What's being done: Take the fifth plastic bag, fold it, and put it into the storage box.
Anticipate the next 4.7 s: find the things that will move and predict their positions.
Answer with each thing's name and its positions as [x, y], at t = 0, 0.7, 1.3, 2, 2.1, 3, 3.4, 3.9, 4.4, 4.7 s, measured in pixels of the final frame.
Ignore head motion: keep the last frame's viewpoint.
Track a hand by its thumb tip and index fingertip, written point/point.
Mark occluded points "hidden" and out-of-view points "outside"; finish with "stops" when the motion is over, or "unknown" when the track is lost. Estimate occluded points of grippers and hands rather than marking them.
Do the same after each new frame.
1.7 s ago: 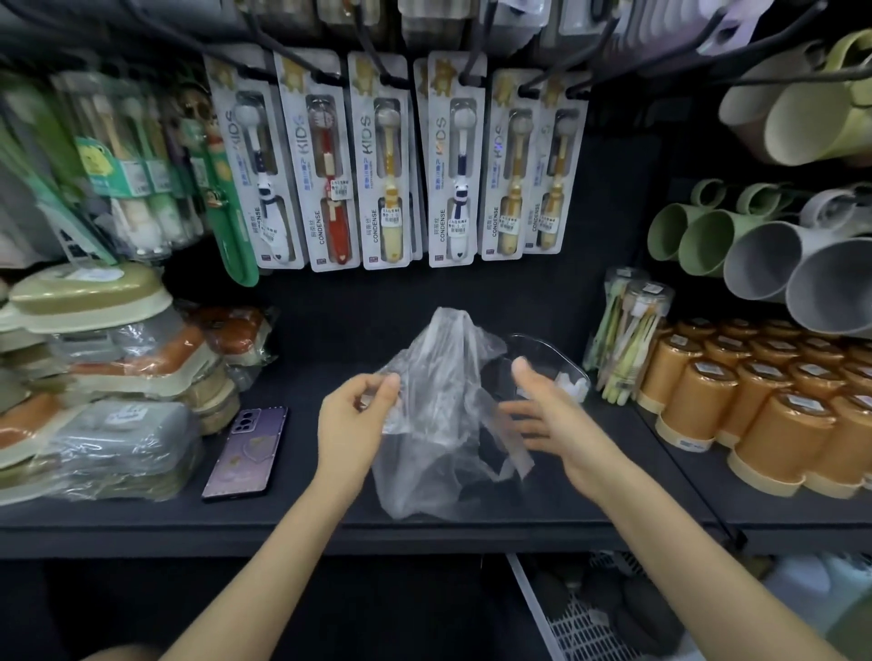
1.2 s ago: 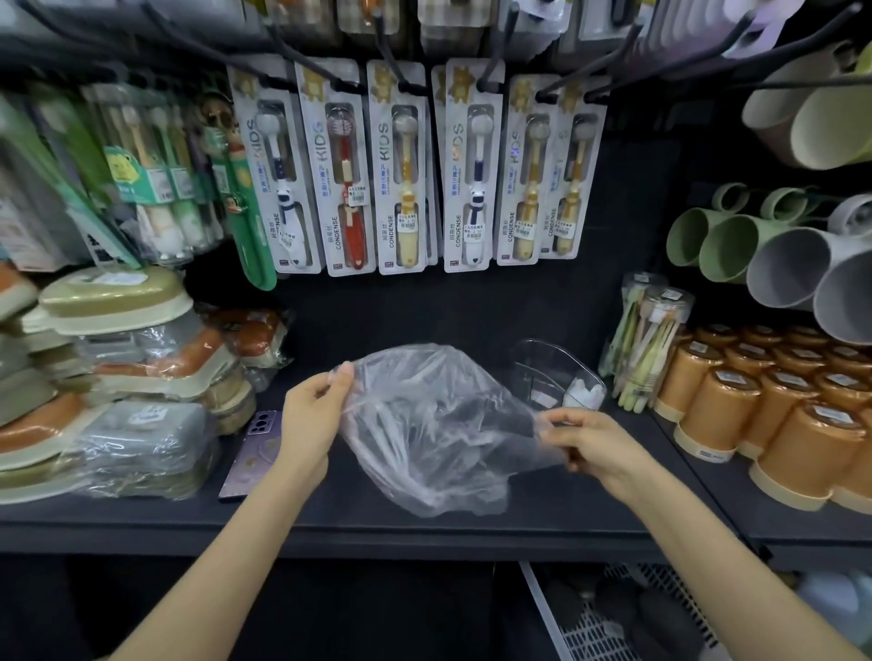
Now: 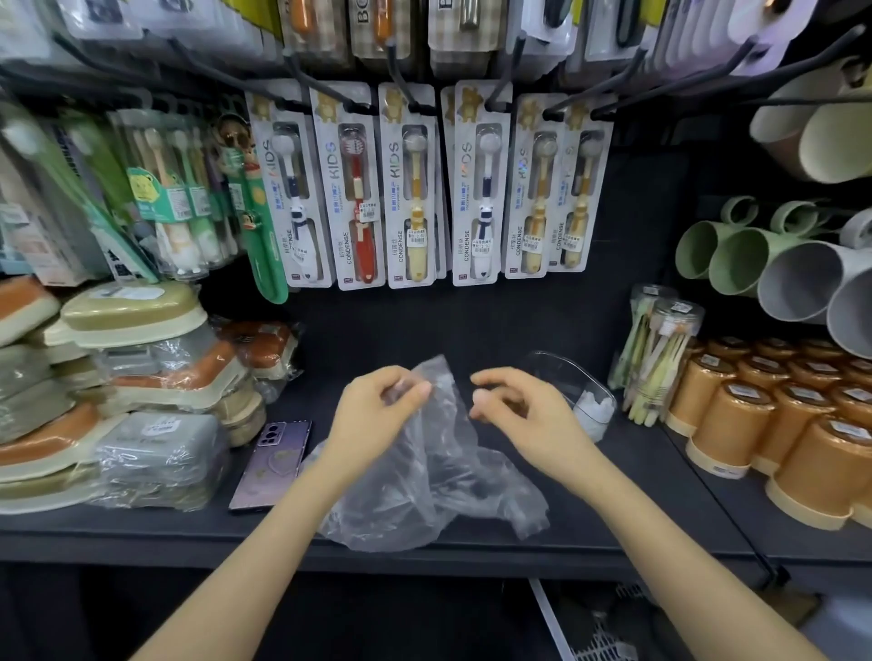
translucent plastic bag: [422, 470] [393, 463] [436, 437] [440, 456] [440, 461] [434, 459] [437, 455] [446, 471] [422, 493] [413, 487]
left hand: [429, 382]/[423, 400] [326, 366]/[338, 377] [369, 365]/[385, 399] [404, 464]/[392, 491] [403, 477]/[398, 496] [356, 482]/[362, 464] [349, 473]/[348, 462] [364, 495]/[373, 488] [357, 504]/[361, 485] [362, 515]/[350, 489]
right hand: [468, 396]/[466, 386] [517, 454]/[522, 476] [484, 479]/[495, 452] [478, 491]/[493, 495] [481, 492]/[496, 495] [514, 493]/[521, 475] [557, 481]/[562, 472] [569, 457]/[575, 454] [378, 448]/[376, 430] [369, 446]/[373, 423]

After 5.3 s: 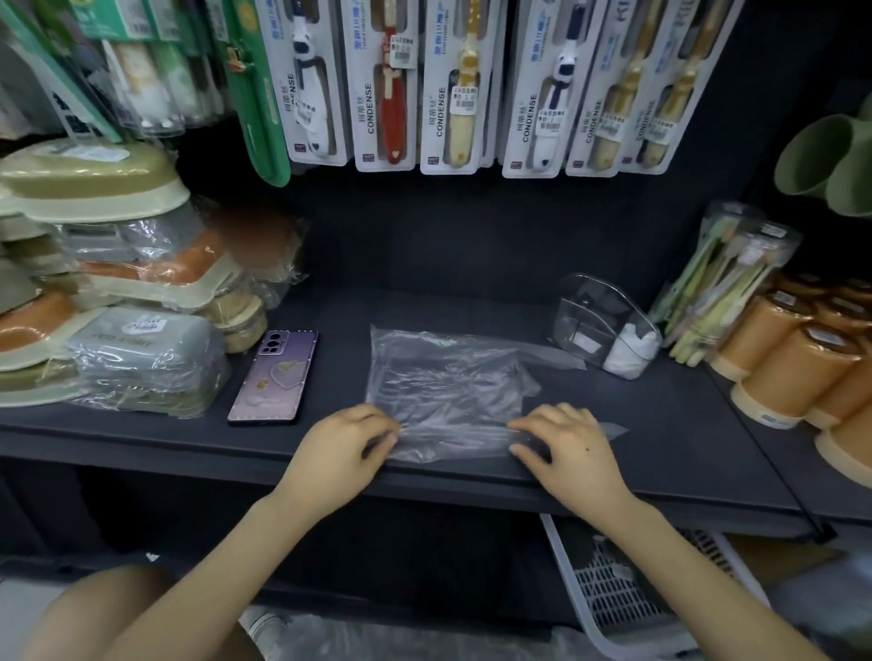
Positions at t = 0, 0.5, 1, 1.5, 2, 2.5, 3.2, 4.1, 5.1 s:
translucent plastic bag: [452, 395] [452, 398] [465, 410] [467, 414] [453, 401] [434, 429] [440, 394] [463, 420] [485, 410]
left hand: [398, 435]/[400, 435] [372, 451]/[391, 424] [371, 462]/[397, 441] [387, 473]/[403, 468] [413, 414]/[402, 379] [420, 350]/[409, 326] [417, 427]/[414, 383] [358, 408]/[388, 427] [432, 386]/[432, 379]
right hand: [510, 448]/[511, 430] [583, 446]/[583, 445] [610, 467]/[609, 445] [603, 476]/[601, 456] [446, 443]/[454, 402] [430, 349]/[445, 318] [443, 422]/[451, 384] [494, 425]/[500, 449] [499, 379]/[491, 388]

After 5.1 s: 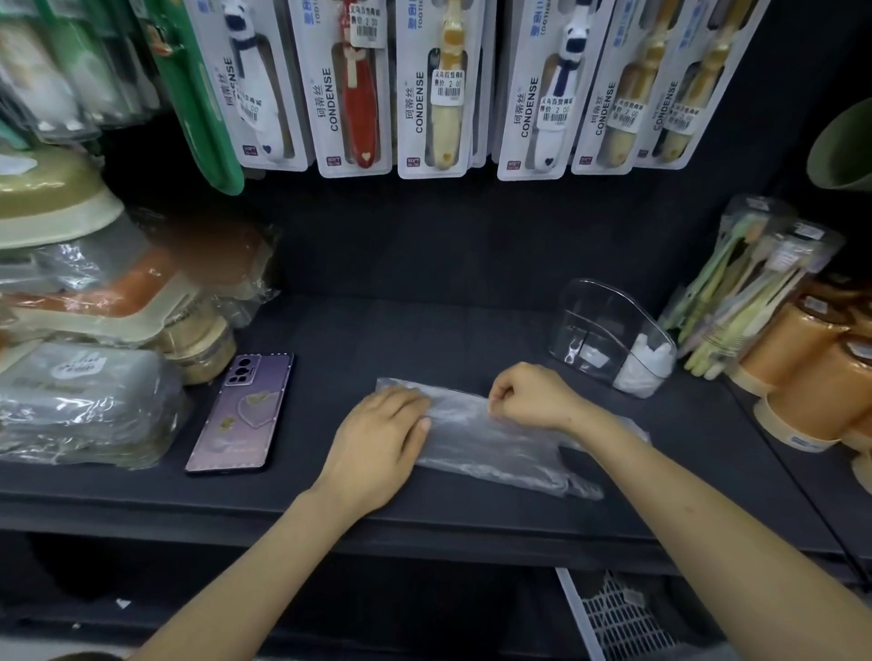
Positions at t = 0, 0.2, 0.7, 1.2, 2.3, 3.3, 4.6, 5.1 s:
translucent plastic bag: [484, 442] [483, 439] [486, 439] [485, 442] [491, 439] [474, 454] [484, 459] [507, 468]
left hand: [423, 419]/[424, 407] [429, 430]/[425, 376] [438, 439]/[421, 374] [439, 440]/[424, 378] [437, 428]/[414, 365] [397, 426]/[378, 454] [485, 467]/[461, 403] [483, 470]/[466, 404]
right hand: [499, 404]/[490, 413] [497, 403]/[489, 412] [496, 390]/[497, 379] [536, 454]/[544, 401] [520, 474]/[521, 488] [544, 450]/[560, 469] [496, 445]/[484, 406] [546, 454]/[534, 396]

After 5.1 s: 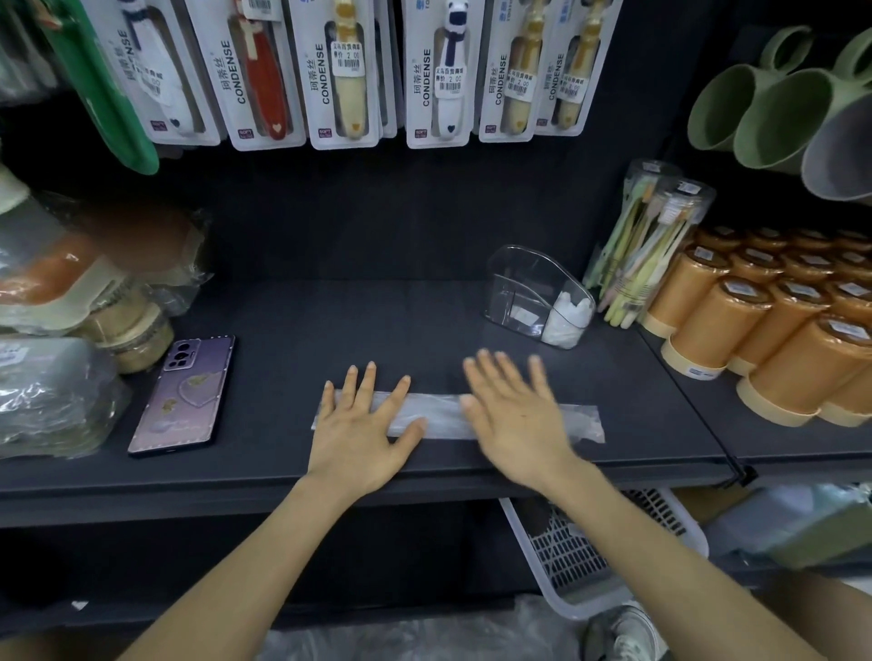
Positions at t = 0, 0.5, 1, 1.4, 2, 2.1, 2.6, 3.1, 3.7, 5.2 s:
translucent plastic bag: [444, 417] [459, 417] [466, 440] [445, 389] [414, 370] [412, 376] [412, 420] [415, 438] [417, 429] [418, 425]
left hand: [421, 420]/[407, 367] [420, 416]/[403, 364] [494, 485]/[482, 422] [455, 412]/[467, 410] [436, 401]/[417, 357] [446, 407]/[422, 364] [380, 367]/[362, 359] [393, 402]/[403, 382] [399, 428]/[402, 375] [387, 427]/[395, 377]
right hand: [471, 395]/[467, 352] [544, 389]/[551, 354] [540, 453]/[560, 461] [530, 336]/[500, 359] [447, 390]/[448, 406] [447, 394]/[450, 412] [433, 426]/[448, 440] [423, 432]/[442, 440] [435, 418]/[437, 414] [478, 416]/[489, 439]

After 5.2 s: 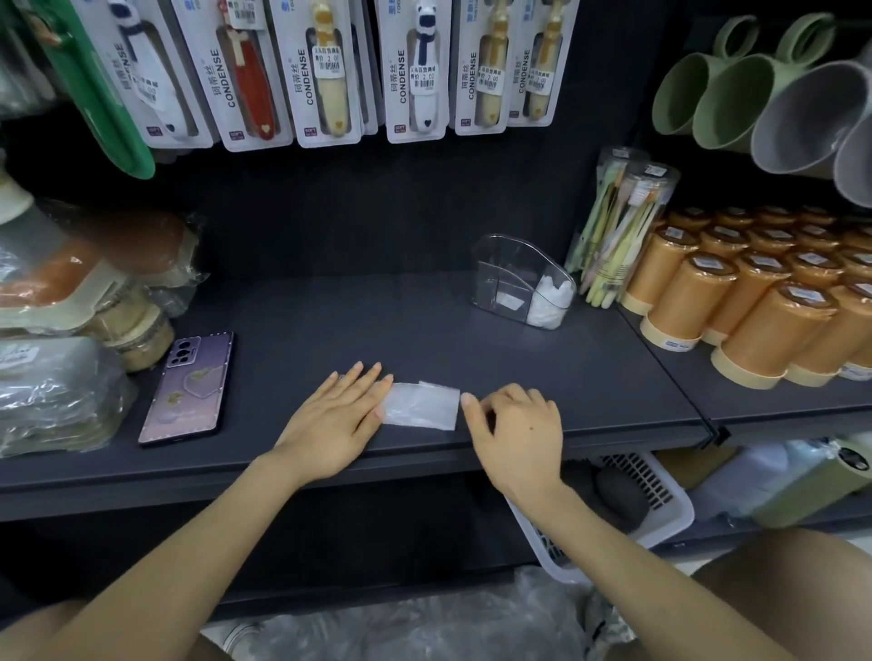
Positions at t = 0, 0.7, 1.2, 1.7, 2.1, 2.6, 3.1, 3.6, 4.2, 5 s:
translucent plastic bag: [413, 405] [408, 395] [423, 387] [418, 378] [430, 412] [433, 403] [489, 330] [575, 292] [570, 272] [510, 348]
clear plastic storage box: [522, 282] [522, 282] [522, 282] [522, 282] [522, 282] [522, 282] [522, 282] [521, 275] [519, 300] [466, 338]
left hand: [383, 406]/[389, 363] [384, 379]/[379, 346] [416, 386]/[422, 375] [412, 378]/[418, 368] [395, 327]/[440, 383] [443, 391]/[438, 374] [474, 349]/[468, 344] [497, 260]/[462, 248] [493, 306]/[472, 270] [433, 359]/[407, 312]
right hand: [468, 391]/[480, 415] [461, 360]/[465, 365] [455, 298]/[460, 290] [431, 367]/[423, 362] [451, 364]/[436, 358] [453, 361]/[449, 378] [508, 320]/[500, 321] [587, 293]/[587, 299] [581, 276]/[587, 280] [534, 351]/[530, 331]

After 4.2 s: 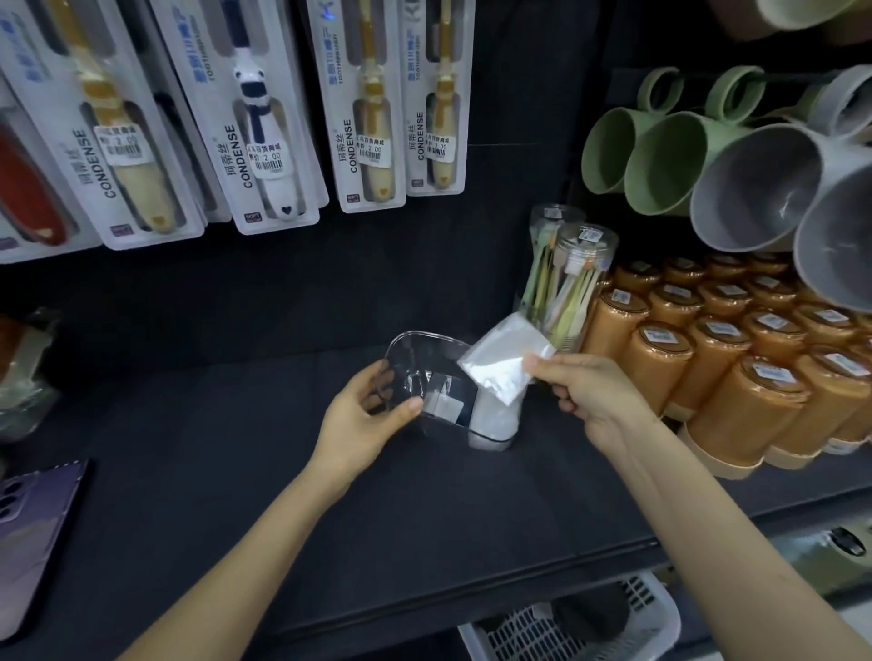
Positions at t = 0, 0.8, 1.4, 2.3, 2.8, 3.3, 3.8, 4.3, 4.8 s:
translucent plastic bag: [504, 357] [435, 464] [435, 464] [438, 466] [438, 463] [440, 463] [452, 454] [475, 426] [475, 426]
clear plastic storage box: [450, 391] [374, 466] [370, 467] [376, 463] [378, 459] [378, 462] [397, 445] [428, 407] [436, 402]
left hand: [417, 402]/[391, 357] [333, 492]/[304, 426] [333, 491]/[304, 427] [332, 483]/[305, 423] [335, 471]/[306, 416] [333, 480]/[306, 423] [353, 455]/[322, 403] [388, 408]/[362, 374] [335, 467]/[319, 428]
right hand: [518, 360]/[525, 364] [466, 463]/[458, 440] [416, 496]/[442, 456] [433, 473]/[439, 440] [415, 483]/[423, 440] [422, 470]/[426, 429] [428, 454]/[443, 426] [509, 459]/[520, 438] outside

